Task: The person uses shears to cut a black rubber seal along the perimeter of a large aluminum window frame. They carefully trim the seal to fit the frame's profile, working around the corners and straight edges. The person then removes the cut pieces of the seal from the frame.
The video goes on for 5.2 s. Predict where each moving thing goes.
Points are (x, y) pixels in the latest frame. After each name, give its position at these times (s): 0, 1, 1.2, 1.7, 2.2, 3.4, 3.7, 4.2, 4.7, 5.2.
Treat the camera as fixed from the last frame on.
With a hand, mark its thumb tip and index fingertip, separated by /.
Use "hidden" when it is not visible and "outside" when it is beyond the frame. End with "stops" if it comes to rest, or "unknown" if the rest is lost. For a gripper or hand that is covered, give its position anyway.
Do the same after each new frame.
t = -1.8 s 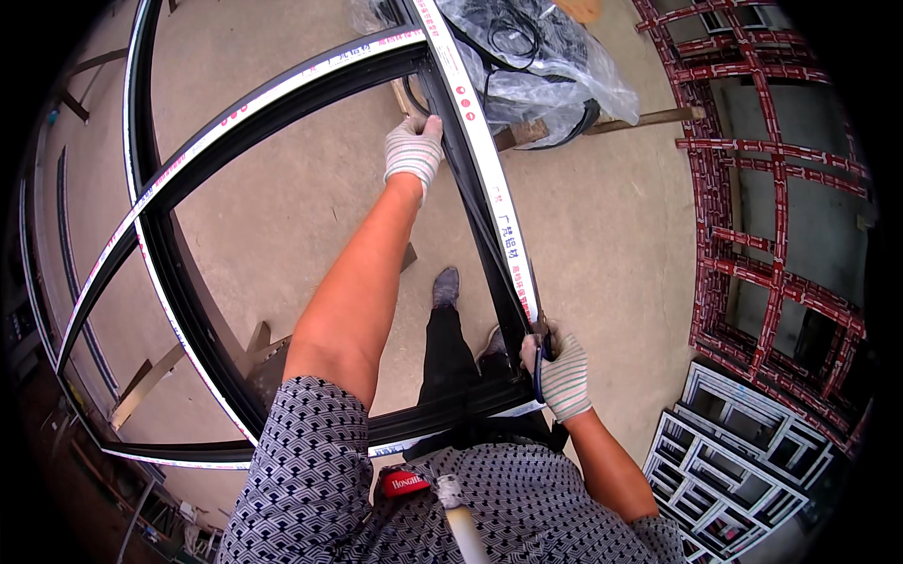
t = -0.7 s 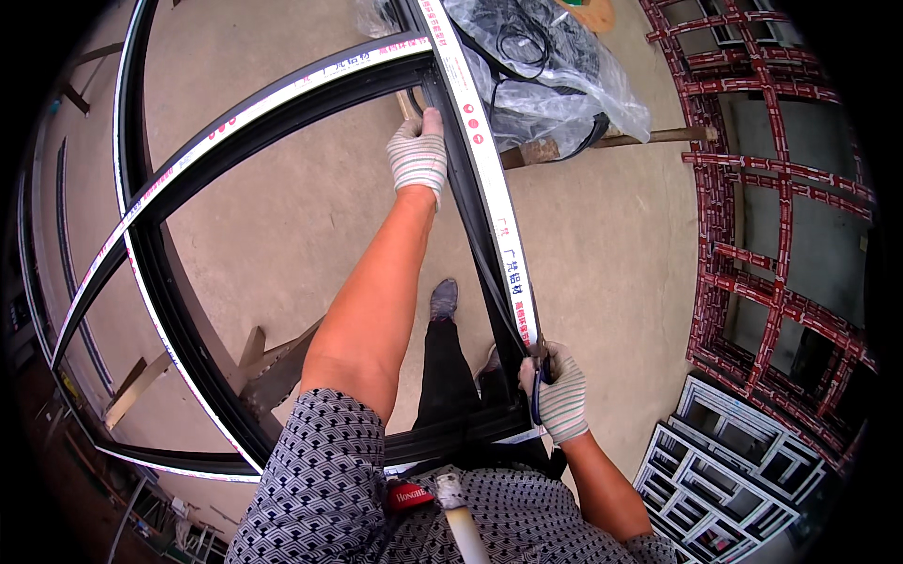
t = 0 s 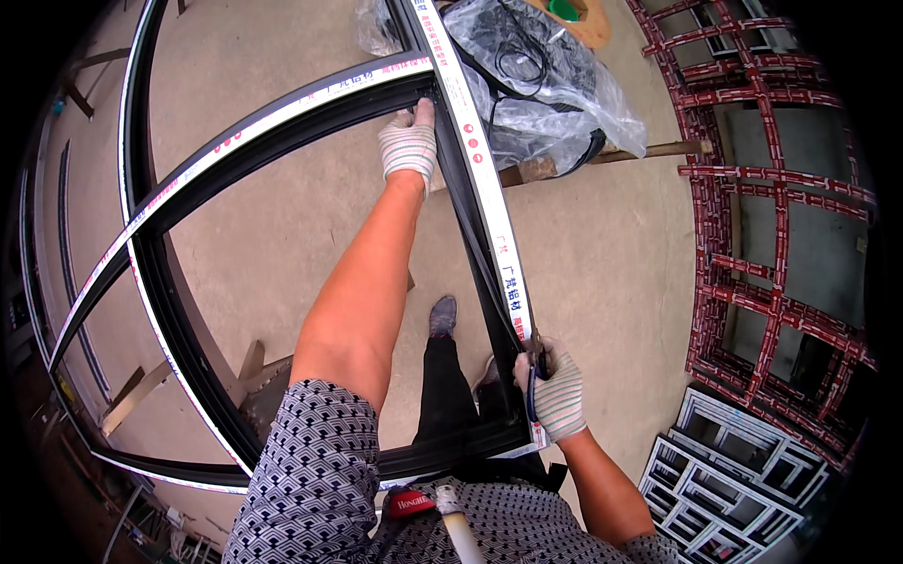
blue-handled shears: (535, 358) (537, 359) (542, 355) (554, 345) (554, 348) (528, 262) (517, 246) (500, 202) (480, 201) (486, 210)
black rubber seal strip: (476, 240) (474, 243) (472, 243) (463, 242) (472, 240) (486, 178) (482, 168) (475, 165) (460, 154) (468, 165)
left hand: (429, 102)/(426, 120) (406, 99)/(409, 112) (407, 101)/(410, 112) (405, 102)/(412, 112) (404, 102)/(414, 113) (421, 104)/(423, 111) (422, 104)/(423, 110) (420, 104)/(420, 110) (429, 110)/(422, 101) (425, 106)/(429, 99)
right hand: (522, 357)/(530, 343) (523, 357)/(531, 345) (527, 356)/(536, 343) (538, 350)/(545, 335) (535, 345)/(542, 333) (503, 263)/(513, 246) (495, 252)/(505, 237) (471, 206)/(482, 212) (454, 199)/(464, 217) (464, 207)/(467, 220)

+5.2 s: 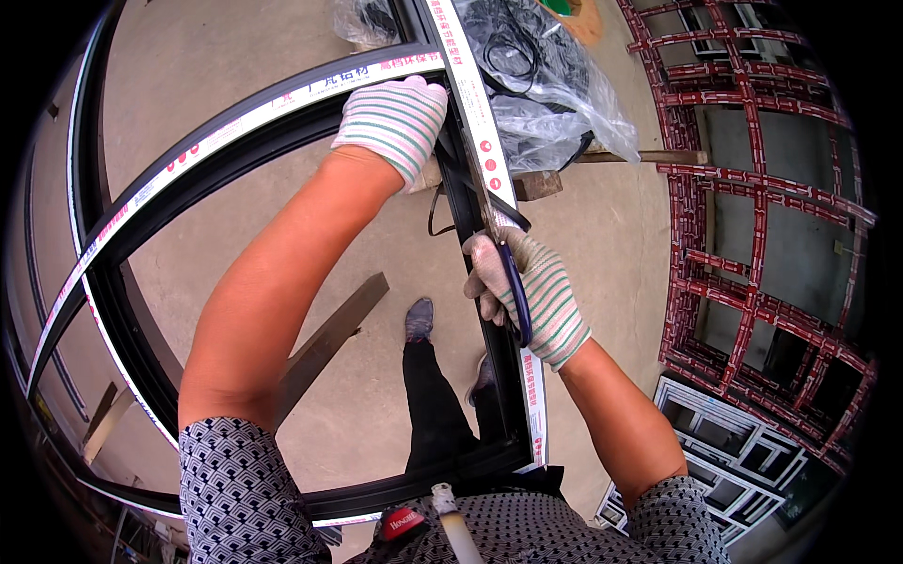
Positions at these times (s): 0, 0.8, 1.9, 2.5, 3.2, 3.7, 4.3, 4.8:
blue-handled shears: (498, 243) (500, 244) (499, 239) (458, 180) (455, 162) (456, 164) (451, 161) (452, 158)
black rubber seal strip: (468, 180) (465, 178) (458, 172) (432, 149) stops
left hand: (421, 109)/(424, 100) (409, 106)/(402, 101) (406, 101)/(408, 112) stops
right hand: (475, 241)/(472, 251) (476, 243)/(473, 253) (472, 240)/(473, 254) (424, 166)/(435, 207) (414, 149)/(438, 194) (425, 156)/(446, 202) (415, 149)/(440, 202) (412, 149)/(445, 193)

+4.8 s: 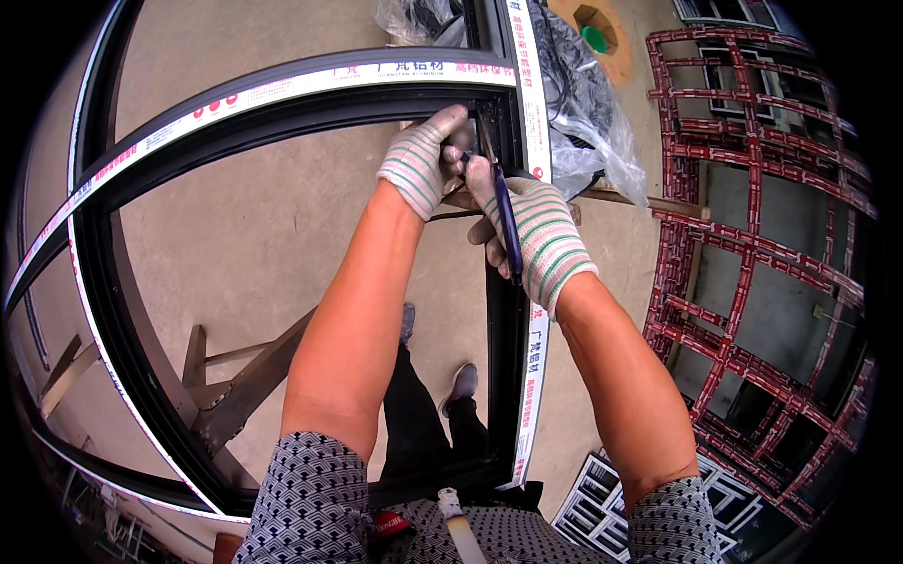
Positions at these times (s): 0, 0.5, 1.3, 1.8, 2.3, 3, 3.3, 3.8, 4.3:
blue-handled shears: (498, 175) (506, 164) (511, 165) (544, 335) (548, 347) (543, 346) stops
black rubber seal strip: (467, 158) (472, 153) (470, 147) (509, 166) (494, 165) (486, 173) (477, 170) (483, 191) (483, 187)
left hand: (458, 110)/(455, 121) (461, 107)/(459, 122) (458, 109)/(455, 116) (473, 107)/(457, 121) (457, 107)/(455, 127) (465, 127)/(455, 136) (456, 116)/(448, 129) (460, 144)/(439, 144) (463, 129)/(444, 134)
right hand: (465, 157)/(479, 207) (470, 156)/(495, 203) (473, 153)/(496, 209) (523, 330)/(514, 327) (531, 343)/(520, 341) (528, 344)/(516, 336) (527, 345)/(514, 338) (520, 344)/(510, 337) (521, 347)/(513, 349)

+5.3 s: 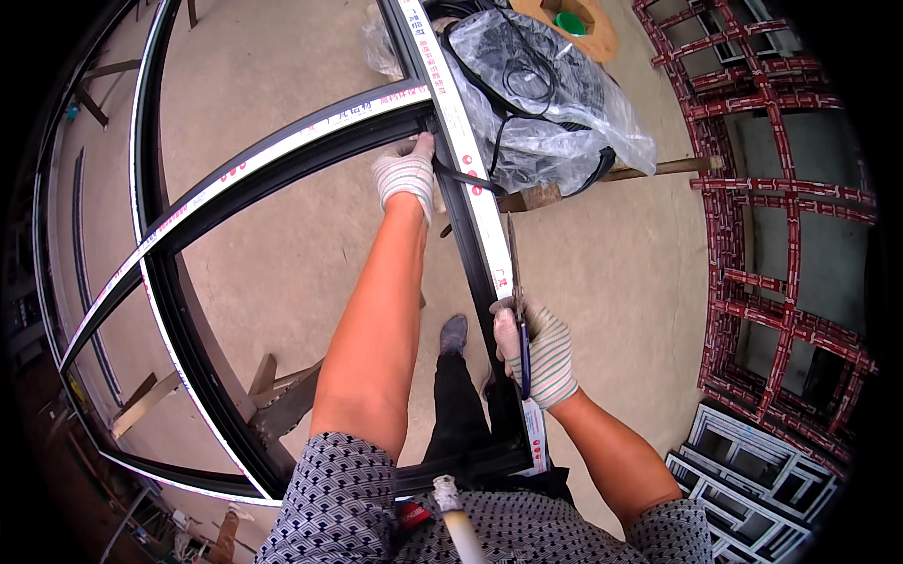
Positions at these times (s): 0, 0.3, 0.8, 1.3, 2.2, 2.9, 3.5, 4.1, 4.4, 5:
blue-handled shears: (519, 310) (520, 311) (534, 307) (513, 192) (539, 385) (532, 372) (532, 374) (563, 453) (577, 496) (562, 493)
black rubber seal strip: (464, 178) (466, 181) (471, 188) (472, 197) (480, 275) (480, 286) (485, 300) (513, 370) (526, 404) (509, 395)
left hand: (428, 137)/(425, 147) (429, 140)/(425, 149) (435, 150)/(432, 157) (442, 160)/(437, 170) (439, 154)/(421, 134) (426, 131)/(415, 125) (438, 176)/(437, 185) (436, 171)/(436, 178) (437, 163)/(428, 177) (439, 184)/(437, 193)
right hand: (497, 316)/(497, 318) (501, 313)/(497, 309) (515, 303)/(506, 301) (494, 197)/(511, 182) (522, 385)/(530, 379) (520, 373)/(530, 369) (520, 372)/(529, 365) (548, 455)/(553, 450) (566, 499)/(571, 496) (551, 497)/(557, 494)

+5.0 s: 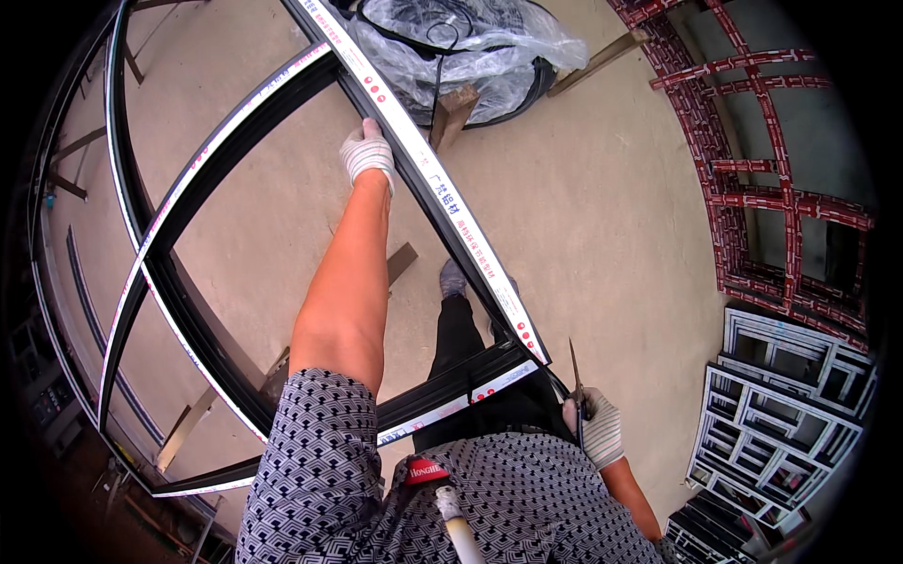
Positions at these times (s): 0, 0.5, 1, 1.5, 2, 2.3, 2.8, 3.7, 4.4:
blue-handled shears: (578, 396) (568, 385) (567, 380) (574, 387) (578, 388) (580, 388) (578, 390) (571, 390) (545, 374)
black rubber seal strip: (483, 289) (454, 275) (468, 295) (467, 288) (484, 293) (492, 302) (497, 313) (506, 331) (494, 326)
left hand: (368, 120)/(374, 132) (379, 134)/(385, 141) (391, 146)/(396, 159) (400, 159)/(400, 161) (407, 168)/(410, 174) (410, 175)/(417, 179) (418, 190)/(425, 193) (429, 211)/(435, 214) (428, 219)/(437, 222)
right hand: (566, 402)/(573, 399) (556, 391)/(564, 385) (555, 389)/(562, 384) (561, 393)/(566, 389) (566, 395)/(570, 392) (565, 395)/(571, 391) (566, 395)/(571, 393) (556, 393)/(563, 387) (537, 383)/(540, 376)

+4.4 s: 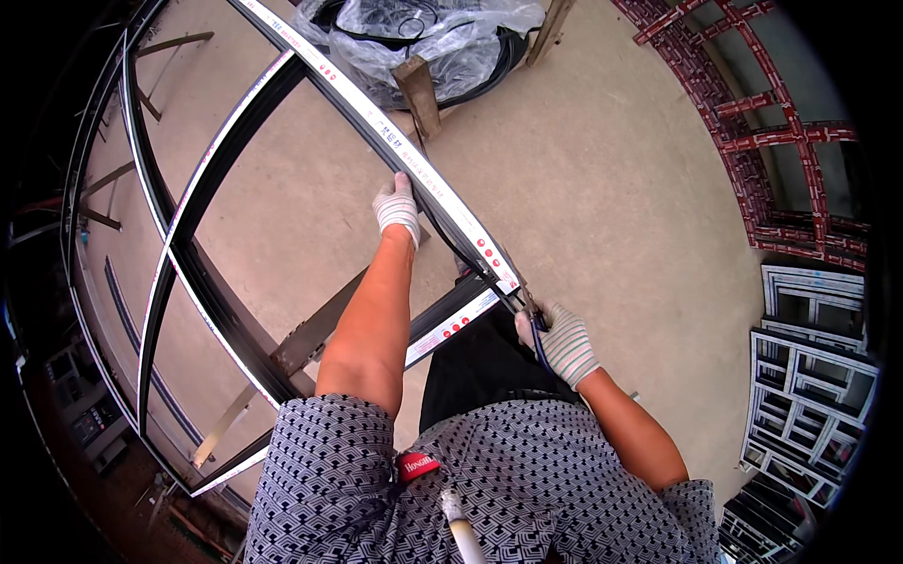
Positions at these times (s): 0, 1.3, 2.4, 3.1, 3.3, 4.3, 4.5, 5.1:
blue-handled shears: (531, 307) (531, 311) (526, 308) (526, 301) (527, 300) (601, 354) (601, 362) (642, 307)
black rubber seal strip: (473, 264) (493, 273) (493, 282) (499, 281) (499, 284) (447, 233) stops
left hand: (402, 174)/(414, 179) (432, 194)/(441, 197) (463, 228)/(466, 229) (478, 243)/(481, 243) (483, 252)/(481, 254) (370, 246)/(383, 254) (393, 464)/(461, 426) (810, 327)/(772, 241)
right hand: (519, 316)/(528, 313) (516, 314)/(524, 313) (511, 306)/(519, 309) (510, 302)/(520, 302) (512, 299)/(522, 300) (595, 347)/(591, 351) (597, 356)/(594, 359) (638, 301)/(633, 307)

